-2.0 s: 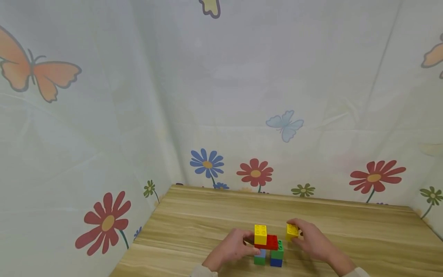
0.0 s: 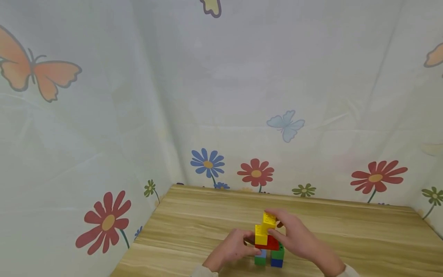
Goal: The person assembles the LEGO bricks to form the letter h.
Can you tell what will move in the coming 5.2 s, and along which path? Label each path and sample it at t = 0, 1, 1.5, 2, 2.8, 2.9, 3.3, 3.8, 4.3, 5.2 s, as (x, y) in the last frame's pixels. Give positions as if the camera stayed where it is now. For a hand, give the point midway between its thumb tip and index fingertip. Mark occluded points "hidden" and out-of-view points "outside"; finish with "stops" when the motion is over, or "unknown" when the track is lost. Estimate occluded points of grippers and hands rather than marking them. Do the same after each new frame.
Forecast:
right hand: (260, 219) (255, 222) (255, 222) (254, 222) (253, 222) (253, 222) (254, 222) (253, 222) (254, 222) (269, 241)

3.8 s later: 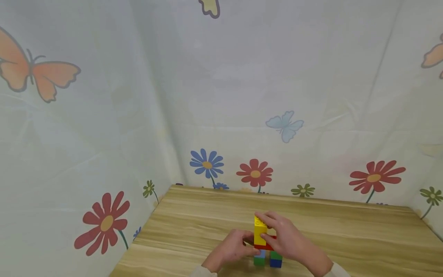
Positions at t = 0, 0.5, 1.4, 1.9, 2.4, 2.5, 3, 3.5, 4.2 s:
yellow square LEGO brick: (260, 225) (261, 225) (262, 225) (261, 223) (260, 211) stops
multicolored LEGO structure: (267, 248) (267, 248) (267, 248) (267, 247) (267, 239) (267, 238) (266, 233) stops
left hand: (257, 244) (257, 243) (255, 245) (255, 243) (255, 236) (254, 235) (255, 232) (257, 236) (257, 239)
right hand: (252, 223) (253, 222) (268, 241) (268, 241) (268, 235) stops

